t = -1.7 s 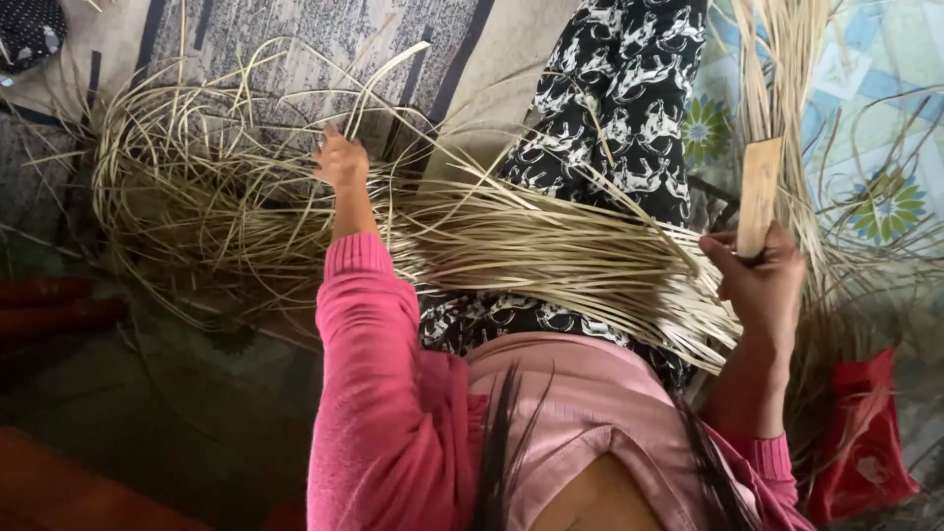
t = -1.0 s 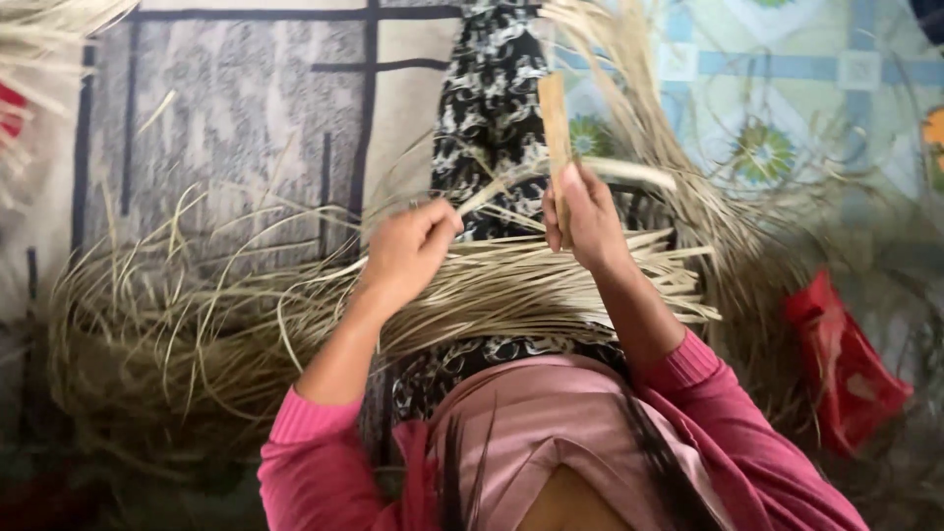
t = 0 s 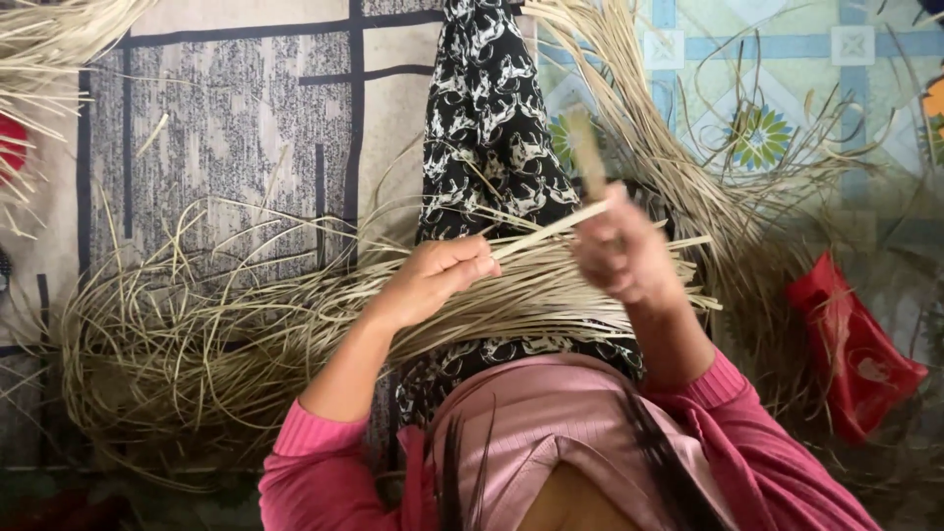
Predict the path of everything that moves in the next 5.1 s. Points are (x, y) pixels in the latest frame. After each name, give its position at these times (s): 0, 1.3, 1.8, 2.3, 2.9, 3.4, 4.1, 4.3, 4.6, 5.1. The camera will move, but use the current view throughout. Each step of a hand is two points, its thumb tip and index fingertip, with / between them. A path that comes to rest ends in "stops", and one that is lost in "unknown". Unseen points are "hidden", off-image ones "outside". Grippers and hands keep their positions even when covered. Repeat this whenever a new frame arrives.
flat bamboo scraper: (590, 170) (675, 225) (636, 233) (679, 203) (620, 215) (581, 209) (652, 99) (630, 84) (638, 66) (651, 35)
long dried leaf strip: (538, 235) (381, 287) (522, 227) (594, 249) (559, 239) hidden hidden hidden hidden hidden
bundle of dried leaf strips: (649, 125) (649, 125) (649, 125) (649, 125) (649, 125) (649, 125) (649, 125) (657, 26) (649, 23) (649, 23)
right hand: (615, 180)/(615, 230) (647, 253)/(647, 263) (611, 262)/(608, 272) (647, 253)/(649, 241) (620, 255)/(641, 246) (593, 250)/(599, 236) (649, 142)/(661, 138) (631, 111)/(636, 103) (622, 94)/(642, 84) (636, 72)/(644, 76)

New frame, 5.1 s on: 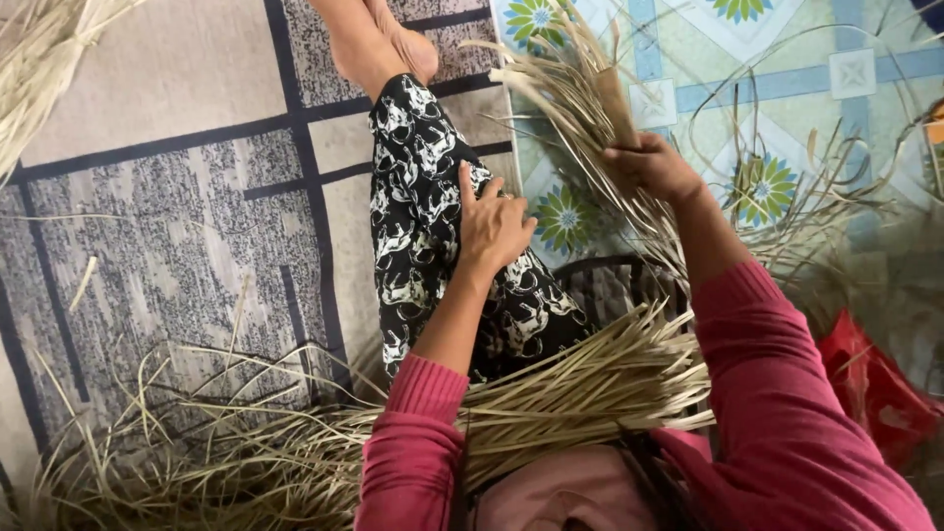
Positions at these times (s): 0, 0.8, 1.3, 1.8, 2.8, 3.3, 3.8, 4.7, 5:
flat bamboo scraper: (618, 111) (565, 128) (561, 123) (731, 188) (716, 313) (863, 281) (681, 279) (572, 301) (533, 348)
long dried leaf strip: hidden (488, 137) (517, 168) (443, 190) (704, 356) (273, 216) (330, 231) (569, 361) (589, 377)
bundle of dried leaf strips: (619, 159) (579, 191) outside stops
left hand: (533, 216)/(521, 209) (513, 143)/(510, 170) (513, 161)/(517, 175) (236, 193)/(254, 191) (675, 396)/(668, 393) outside (303, 259)/(324, 259) (524, 391)/(525, 392) (539, 398)/(540, 389)
right hand: (605, 158)/(615, 163) (555, 205)/(560, 180) (547, 202)/(568, 165) (716, 231)/(726, 225) (668, 368)/(669, 355) (788, 304)/(803, 315) (673, 311)/(651, 311) (573, 333)/(579, 369) (553, 374)/(548, 421)

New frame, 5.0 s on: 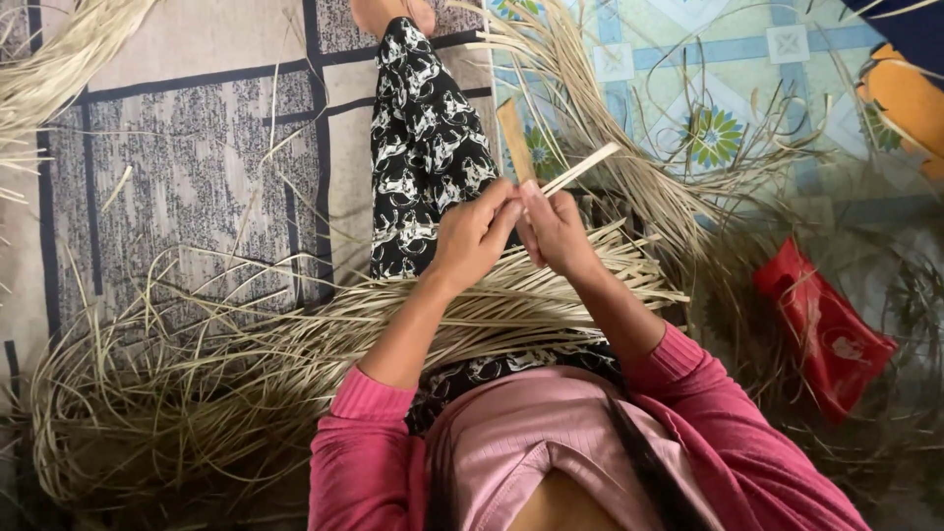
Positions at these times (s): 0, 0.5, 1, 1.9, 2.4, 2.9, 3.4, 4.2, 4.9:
flat bamboo scraper: (518, 152) (599, 142) (523, 152) (596, 138) (538, 141) (573, 103) (521, 148) (517, 142) (508, 182)
long dried leaf strip: (561, 181) (550, 219) (549, 200) (523, 168) (547, 188) (552, 188) (525, 195) (520, 188) (502, 208)
left hand: (522, 205)/(523, 200) (495, 236)/(497, 238) (513, 211)/(521, 209) (491, 181)/(493, 183) (547, 196)/(537, 182) (533, 212)/(532, 214) (526, 205)/(521, 199) (520, 210)/(513, 208) (504, 204)/(502, 218)
right hand: (533, 177)/(530, 229) (634, 154)/(616, 218) (536, 179)/(532, 224) (607, 137)/(552, 151) (530, 162)/(552, 175) (561, 119)/(580, 146) (514, 164)/(532, 178) (512, 163)/(526, 169) (492, 194)/(510, 190)

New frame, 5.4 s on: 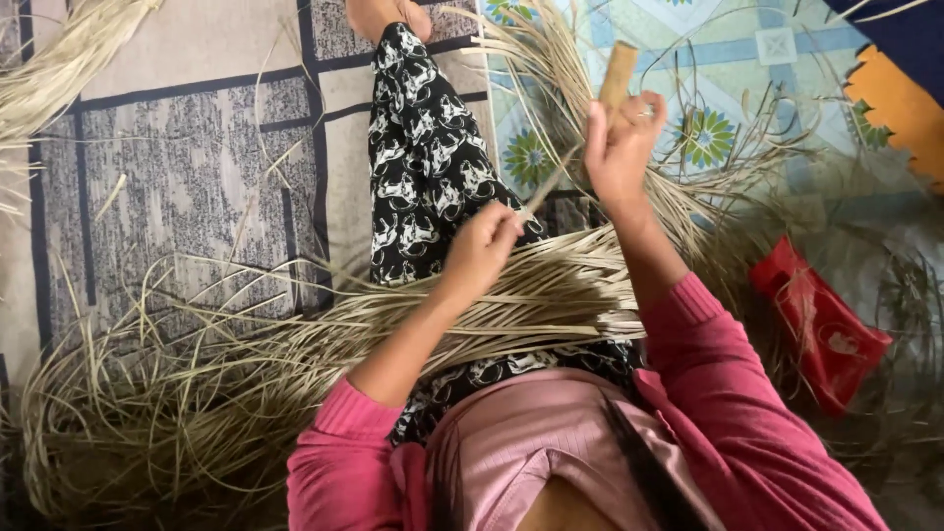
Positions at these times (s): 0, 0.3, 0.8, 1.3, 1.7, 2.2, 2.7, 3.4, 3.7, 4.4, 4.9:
flat bamboo scraper: (614, 89) (526, 166) (601, 148) (521, 207) (548, 160) (529, 153) (504, 146) (498, 167) (568, 104) (502, 179) (571, 111)
long dried leaf strip: (546, 187) (511, 206) (212, 102) (437, 110) (508, 191) (506, 189) (506, 201) (502, 215) (542, 222) (510, 229) (555, 227)
left hand: (515, 221)/(521, 227) (513, 220)/(524, 212) (227, 153)/(230, 140) (396, 104)/(395, 115) (487, 196)/(503, 189) (487, 205)/(486, 210) (498, 214)/(498, 216) (502, 226)/(511, 228) (520, 269)/(529, 270) (507, 231)/(520, 213) (537, 275)/(549, 281)
right hand: (588, 110)/(582, 131) (520, 163)/(519, 157) (592, 141)/(570, 182) (513, 205)/(511, 237) (534, 162)/(506, 172) (512, 154)/(519, 187) (494, 168)/(515, 189) (495, 182)/(515, 191) (553, 122)/(570, 152) (496, 199)/(523, 209) (548, 120)/(570, 146)

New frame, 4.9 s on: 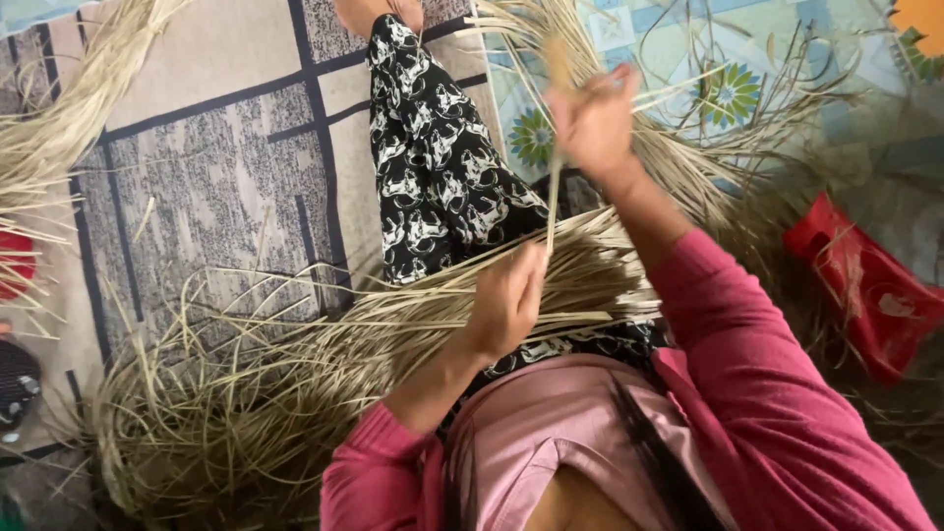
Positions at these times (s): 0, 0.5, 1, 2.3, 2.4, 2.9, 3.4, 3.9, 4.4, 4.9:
flat bamboo scraper: (558, 77) (468, 168) (489, 126) (511, 246) (512, 229) (547, 72) (502, 212) (574, 60) (462, 190) (464, 183)
long dried leaf strip: (553, 204) (488, 213) (509, 213) (579, 160) (585, 159) (531, 201) (500, 247) (529, 217) (479, 234) (488, 245)
left hand: (538, 256)/(551, 261) (491, 226)/(494, 213) (507, 253)/(515, 249) (496, 234)/(490, 251) (502, 234)/(497, 248) (505, 255)/(518, 262) (497, 252)/(500, 252) (487, 282)/(505, 295) (492, 239)/(490, 235) (492, 262)/(497, 268)
right hand: (533, 91)/(562, 114) (468, 185)/(491, 203) (487, 126)/(481, 93) (498, 242)/(494, 223) (496, 234)/(505, 220) (535, 83)/(530, 59) (485, 233)/(475, 212) (555, 84)/(559, 70) (468, 214)/(479, 214) (462, 201)/(480, 201)

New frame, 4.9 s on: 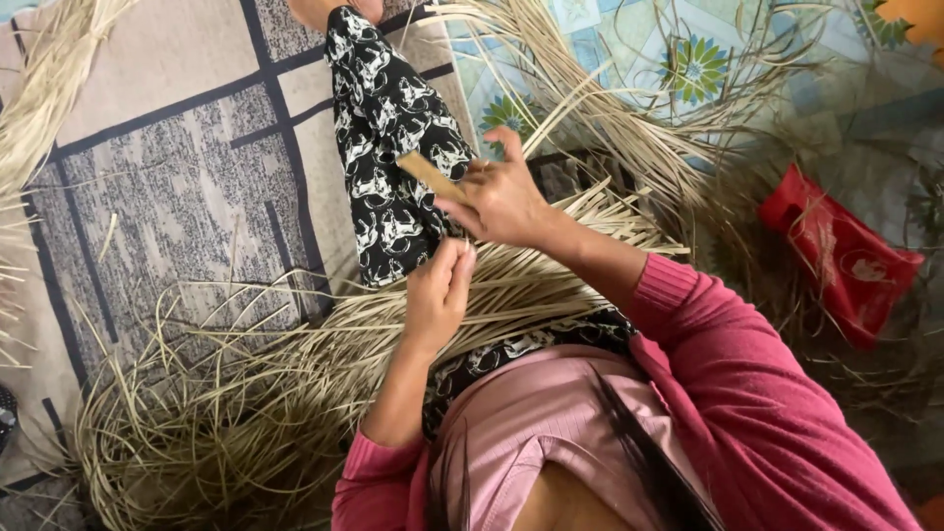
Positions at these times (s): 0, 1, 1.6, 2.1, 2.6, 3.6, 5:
flat bamboo scraper: (435, 178) (417, 211) (480, 126) (499, 94) (442, 189) (461, 251) (555, 68)
long dried leaf strip: (466, 240) (438, 247) (478, 211) (500, 214) (457, 232) (550, 159) (490, 212)
left hand: (471, 257)/(477, 263) (445, 252)/(446, 253) (463, 239)/(464, 237) (484, 269)/(489, 279) (461, 241)/(470, 245) (458, 252)/(470, 260) (460, 270)/(475, 277)
right hand: (434, 198)/(455, 195) (419, 229)/(448, 225) (483, 139)/(479, 95) (495, 106)/(489, 58) (443, 218)/(469, 217) (457, 263)/(468, 231) (535, 92)/(530, 89)

